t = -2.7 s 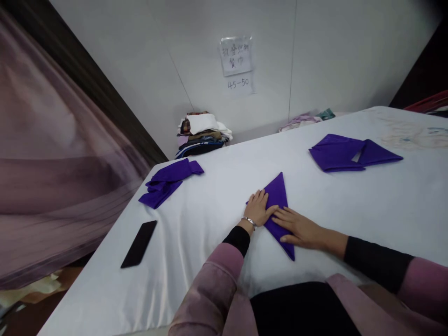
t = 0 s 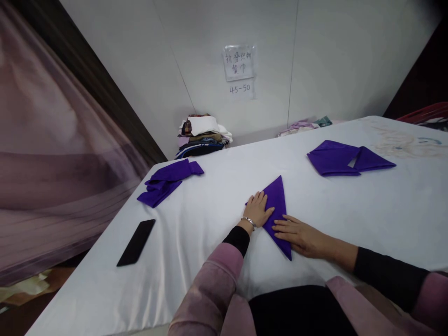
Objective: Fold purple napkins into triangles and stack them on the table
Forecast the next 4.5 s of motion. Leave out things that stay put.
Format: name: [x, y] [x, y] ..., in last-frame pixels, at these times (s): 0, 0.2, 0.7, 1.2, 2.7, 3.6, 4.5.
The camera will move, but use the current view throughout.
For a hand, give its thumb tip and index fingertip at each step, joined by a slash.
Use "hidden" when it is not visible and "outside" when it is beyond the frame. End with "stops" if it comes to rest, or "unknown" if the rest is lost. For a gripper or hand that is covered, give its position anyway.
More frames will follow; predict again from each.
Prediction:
left hand: [274, 208]/[268, 195] [274, 208]/[267, 195] [274, 208]/[268, 195] [275, 209]/[268, 195] [275, 209]/[268, 196] [262, 212]/[267, 209] [264, 217]/[263, 223]
right hand: [290, 243]/[273, 237] [289, 238]/[271, 232] [277, 209]/[271, 196] [272, 189]/[271, 180] [297, 240]/[279, 234] [284, 201]/[277, 201] [273, 188]/[273, 185]

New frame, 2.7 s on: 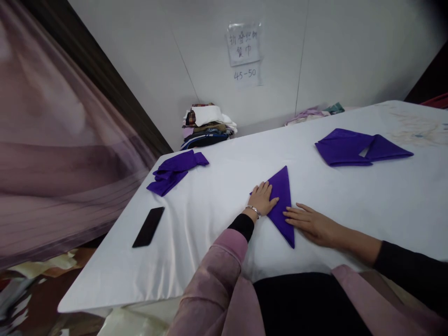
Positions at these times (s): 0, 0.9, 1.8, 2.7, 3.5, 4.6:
left hand: [279, 198]/[273, 185] [266, 201]/[271, 199] [268, 206]/[266, 211] [262, 203]/[261, 211] [258, 203]/[259, 209] [253, 218]/[260, 215]
right hand: [300, 228]/[283, 222] [288, 190]/[281, 190] [277, 178]/[277, 175] [278, 177]/[279, 174] [278, 175]/[280, 178] [278, 175]/[281, 178]

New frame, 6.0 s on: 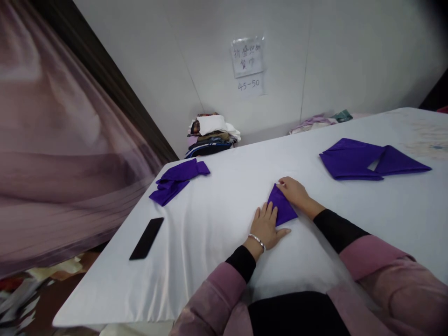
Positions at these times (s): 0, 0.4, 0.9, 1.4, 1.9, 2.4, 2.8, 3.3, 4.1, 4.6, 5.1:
purple napkin: [281, 207] [277, 213] [278, 211] [273, 208] [274, 208] [274, 209] [275, 208] [279, 215] [267, 215] stops
right hand: [276, 186]/[276, 184] [261, 205]/[262, 190] [263, 195]/[263, 183] [259, 211]/[258, 194] [264, 209]/[261, 194] [272, 214]/[267, 196] [296, 219]/[277, 208] [284, 219]/[276, 213] [275, 213]/[273, 201] [276, 214]/[274, 201] [267, 232]/[262, 204]

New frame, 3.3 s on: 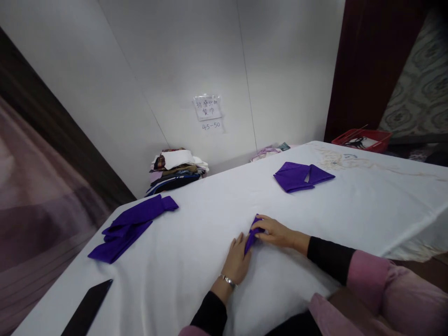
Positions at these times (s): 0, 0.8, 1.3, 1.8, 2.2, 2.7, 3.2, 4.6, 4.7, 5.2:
purple napkin: [253, 234] [243, 238] [246, 238] [244, 240] [246, 239] stops
left hand: [249, 248]/[251, 234] [232, 238]/[230, 234] [256, 245]/[247, 227] [251, 248]/[250, 228] [257, 246]/[248, 227] stops
right hand: [256, 235]/[249, 232] [250, 234]/[247, 222] [250, 235]/[247, 223] [244, 254]/[236, 228] [260, 256]/[250, 230] [266, 252]/[258, 223] [263, 258]/[252, 231] [253, 254]/[245, 225] [253, 258]/[245, 230] [273, 254]/[263, 228]

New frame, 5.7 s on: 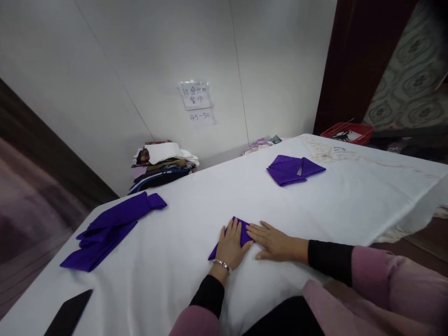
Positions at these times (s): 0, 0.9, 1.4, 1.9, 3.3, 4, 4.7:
purple napkin: [242, 235] [243, 235] [245, 245] [244, 244] [235, 232] [225, 231] [221, 233]
left hand: [250, 242]/[241, 223] [252, 244]/[241, 224] [256, 254]/[243, 231] [255, 255]/[241, 231] [229, 232]/[225, 223] [221, 229]/[214, 221] [216, 235]/[206, 221]
right hand: [257, 262]/[246, 233] [248, 229]/[244, 215] [243, 233]/[242, 231] [244, 235]/[236, 229] [247, 217]/[241, 212] [252, 225]/[248, 218] [230, 244]/[223, 226]

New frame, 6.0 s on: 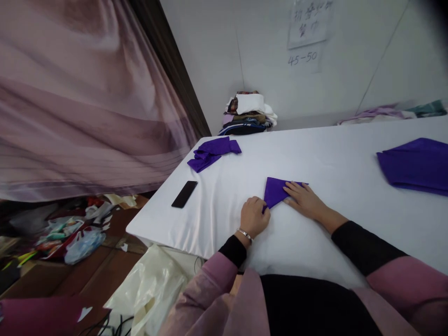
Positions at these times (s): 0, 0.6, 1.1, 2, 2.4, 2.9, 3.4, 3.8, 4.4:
left hand: [267, 209]/[269, 205] [290, 207]/[278, 189] [290, 208]/[280, 185] [291, 188]/[281, 174] [283, 189]/[275, 178] [270, 203]/[259, 189] [266, 216]/[262, 209] [260, 215]/[263, 212] [288, 198]/[278, 182]
right hand: [285, 201]/[281, 188] [293, 194]/[291, 181] [269, 197]/[266, 182] [281, 195]/[274, 183] [278, 193]/[274, 181] stops

